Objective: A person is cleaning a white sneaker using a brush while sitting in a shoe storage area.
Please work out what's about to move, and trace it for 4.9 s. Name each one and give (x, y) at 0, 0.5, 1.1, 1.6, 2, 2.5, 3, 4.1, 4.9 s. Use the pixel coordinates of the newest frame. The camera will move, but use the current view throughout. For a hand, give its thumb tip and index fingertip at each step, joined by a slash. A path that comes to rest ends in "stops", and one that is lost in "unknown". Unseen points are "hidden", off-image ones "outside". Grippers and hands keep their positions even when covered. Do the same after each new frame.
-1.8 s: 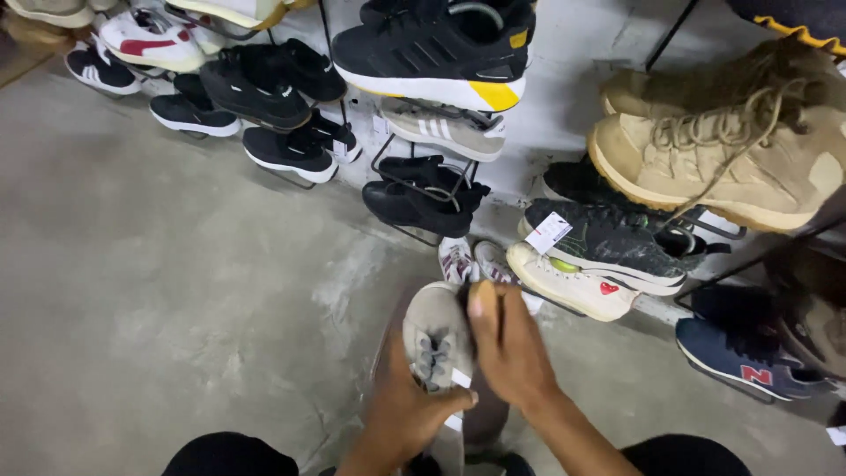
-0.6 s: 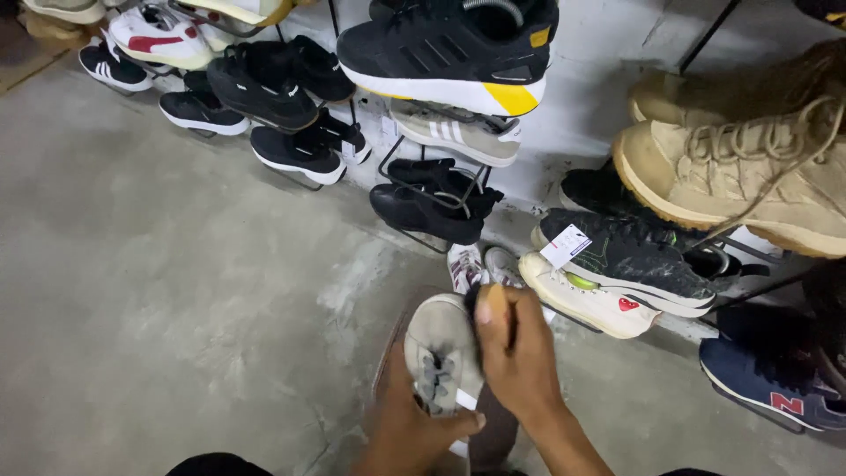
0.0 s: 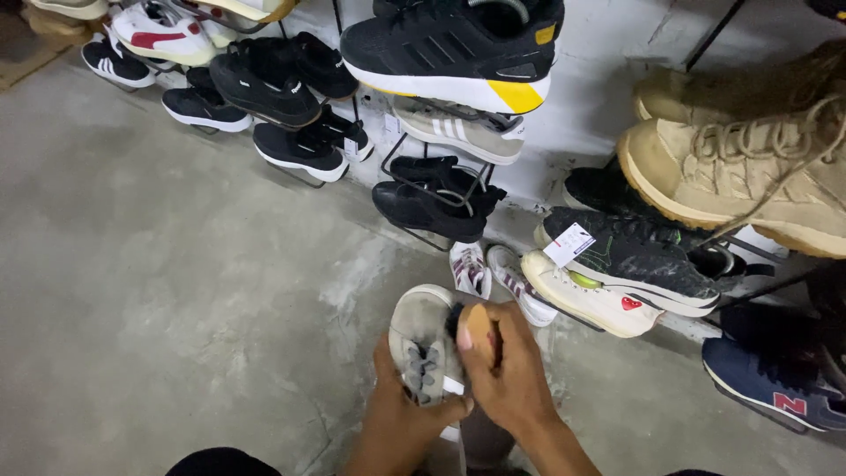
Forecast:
grey sneaker with white stripes: (426, 378) (440, 383) (432, 381) (437, 385) (433, 381) (435, 379) (429, 380) (422, 375) (406, 375)
wooden shoe brush: (478, 335) (494, 318) (480, 323) (487, 315) (471, 323) (491, 304) (489, 313) (462, 321) (443, 339)
left hand: (467, 400)/(410, 328) (476, 412)/(432, 333) (463, 406)/(418, 336) (473, 415)/(422, 329) (465, 408)/(424, 334) (468, 407)/(420, 328) (461, 404)/(416, 328) (450, 398)/(387, 320) (430, 394)/(372, 321)
right hand: (471, 342)/(478, 320) (484, 324)/(491, 306) (463, 330)/(482, 306) (469, 322)/(488, 289) (463, 335)/(475, 290) (499, 308)/(504, 275) (487, 317)/(501, 284) (449, 332)/(464, 294) (432, 363)/(442, 316)

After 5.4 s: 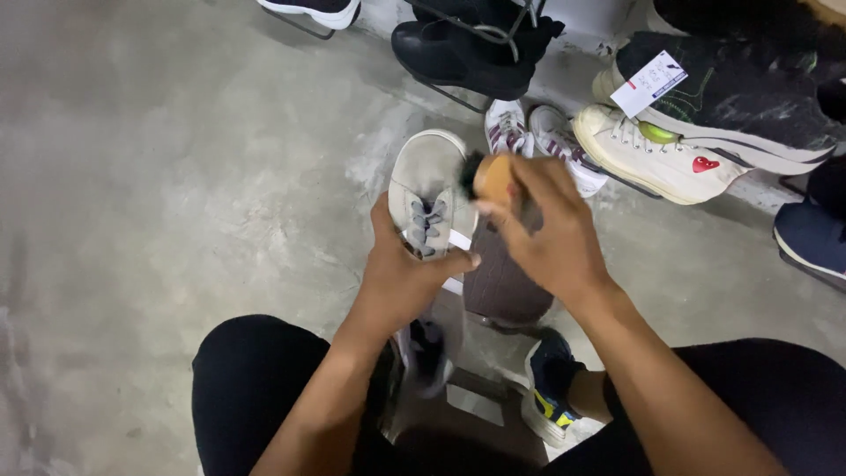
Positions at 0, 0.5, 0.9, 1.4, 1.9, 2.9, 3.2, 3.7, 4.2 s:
grey sneaker with white stripes: (428, 249) (437, 272) (414, 291) (364, 345) (388, 318) (440, 304) (434, 293) stops
wooden shoe brush: (497, 184) (485, 184) (450, 235) (397, 260) (415, 257) (505, 207) (497, 201) (482, 206) (477, 224)
left hand: (477, 251)/(393, 190) (464, 225)/(412, 213) (408, 217)/(388, 233) (342, 272)/(347, 266) (377, 270)/(365, 244) (499, 332)/(410, 223) (471, 314)/(396, 212) (457, 306)/(392, 209) (476, 306)/(404, 205)
right hand: (486, 207)/(501, 155) (480, 206)/(490, 156) (448, 264)/(448, 213) (396, 284)/(385, 231) (416, 286)/(409, 222) (491, 221)/(516, 172) (489, 223)/(508, 176) (474, 224)/(487, 175) (466, 243)/(480, 191)

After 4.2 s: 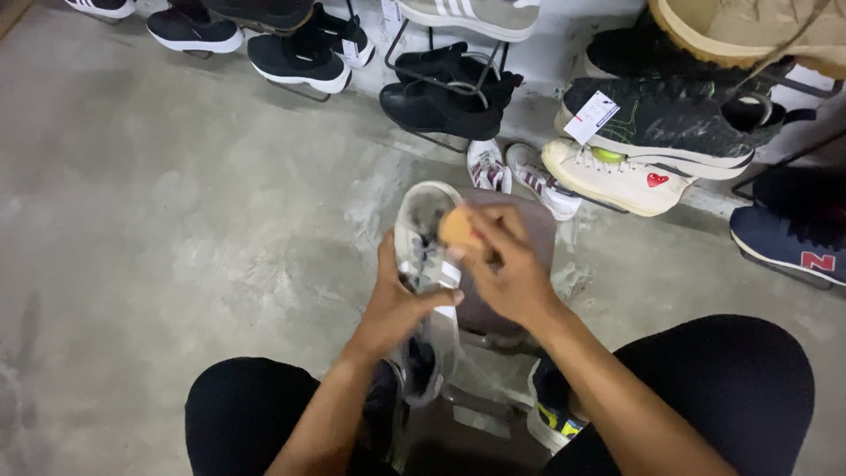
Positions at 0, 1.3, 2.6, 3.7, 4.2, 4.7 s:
grey sneaker with white stripes: (427, 286) (443, 290) (399, 288) (418, 289) (415, 290) (427, 306)
wooden shoe brush: (461, 231) (497, 207) (466, 222) (443, 237) (449, 230) (479, 224)
left hand: (464, 294)/(401, 222) (472, 312)/(421, 227) (426, 298)/(416, 234) (440, 303)/(389, 237) (454, 304)/(397, 238) (455, 315)/(423, 253)
right hand: (454, 248)/(461, 204) (488, 212)/(502, 181) (456, 230)/(470, 207) (439, 254)/(440, 223) (444, 251)/(447, 217) (480, 231)/(484, 194)

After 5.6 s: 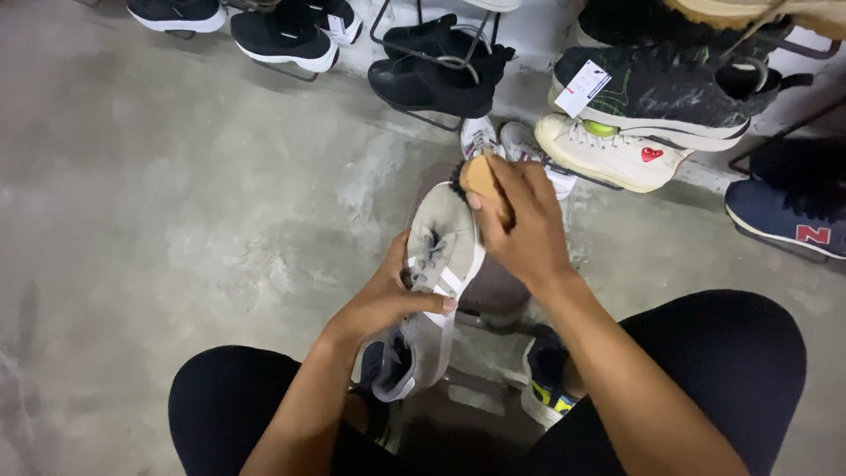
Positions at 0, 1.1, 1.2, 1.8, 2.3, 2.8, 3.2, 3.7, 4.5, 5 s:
grey sneaker with white stripes: (431, 286) (427, 274) (423, 274) (373, 260) (383, 267) (405, 270) (395, 262) (406, 268) (400, 273) (394, 274)
wooden shoe brush: (482, 186) (487, 186) (470, 195) (458, 197) (452, 201) (436, 211) (450, 196) (432, 238) (439, 237) (454, 208)
left hand: (461, 313)/(430, 232) (459, 296)/(416, 219) (453, 291)/(412, 219) (404, 279)/(387, 209) (409, 286)/(396, 213) (434, 284)/(389, 210) (435, 269)/(366, 210) (387, 224)/(382, 222) (397, 234)/(372, 219) (385, 226)/(363, 220)
right hand: (479, 195)/(488, 158) (482, 195)/(494, 157) (467, 207)/(474, 166) (453, 211)/(463, 179) (448, 219)/(457, 187) (430, 230)/(437, 189) (449, 209)/(458, 172) (432, 236)/(435, 201) (435, 250)/(442, 221) (453, 227)/(467, 202)

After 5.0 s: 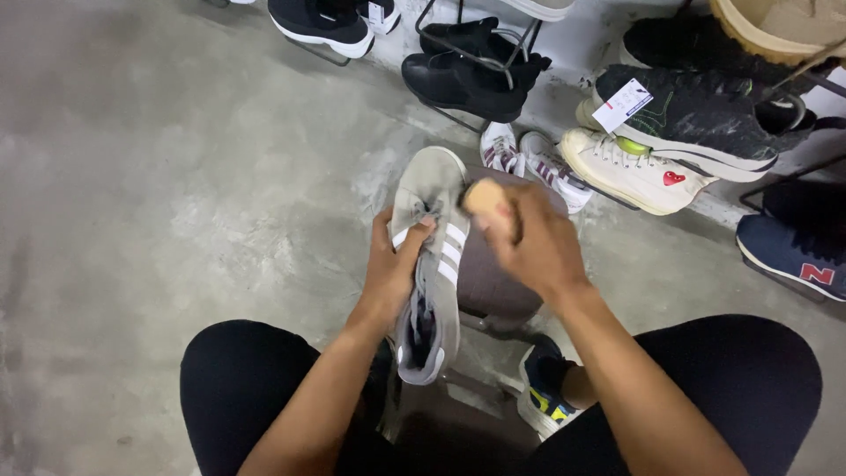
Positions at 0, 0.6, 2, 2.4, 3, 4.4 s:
grey sneaker with white stripes: (428, 264) (414, 257) (417, 278) (415, 285) (410, 285) (420, 261)
wooden shoe brush: (490, 206) (493, 260) (493, 260) (493, 260) (493, 260) (488, 212)
left hand: (431, 215)/(398, 207) (409, 205)/(381, 210) (413, 222)/(384, 212) (408, 236)/(388, 214) (400, 233)/(380, 208) (431, 224)/(397, 200)
right hand: (486, 225)/(501, 203) (503, 214)/(510, 180) unknown

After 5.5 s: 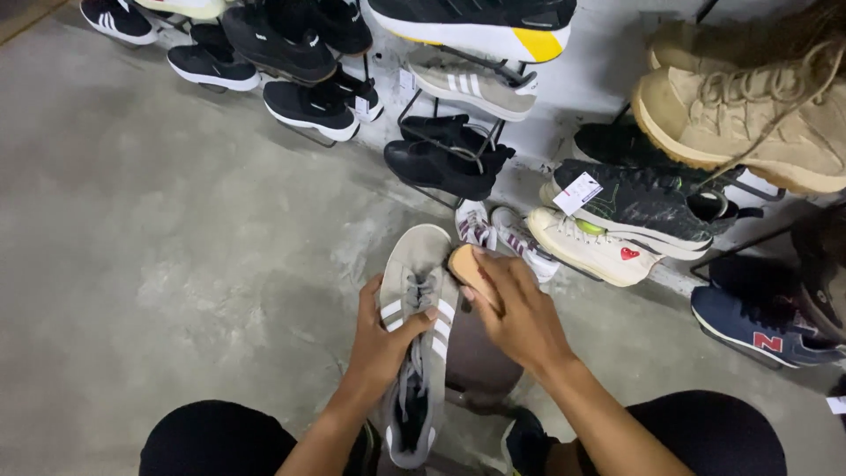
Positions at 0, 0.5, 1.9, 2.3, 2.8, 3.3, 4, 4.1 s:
wooden shoe brush: (477, 276) (454, 307) (442, 339) (447, 322) (468, 294) (450, 314) (455, 306) (451, 331)
left hand: (433, 311)/(395, 276) (446, 316)/(394, 272) (402, 294)/(391, 286) (404, 298)/(425, 307) (409, 298)/(410, 292) (409, 289)/(399, 285) (409, 293)/(386, 284) (406, 294)/(384, 283)
right hand: (475, 309)/(471, 261) (468, 318)/(459, 283) (439, 351)/(439, 316) (451, 335)/(447, 299) (464, 315)/(464, 281) (454, 336)/(450, 302) (456, 330)/(454, 297) (454, 342)/(452, 309)

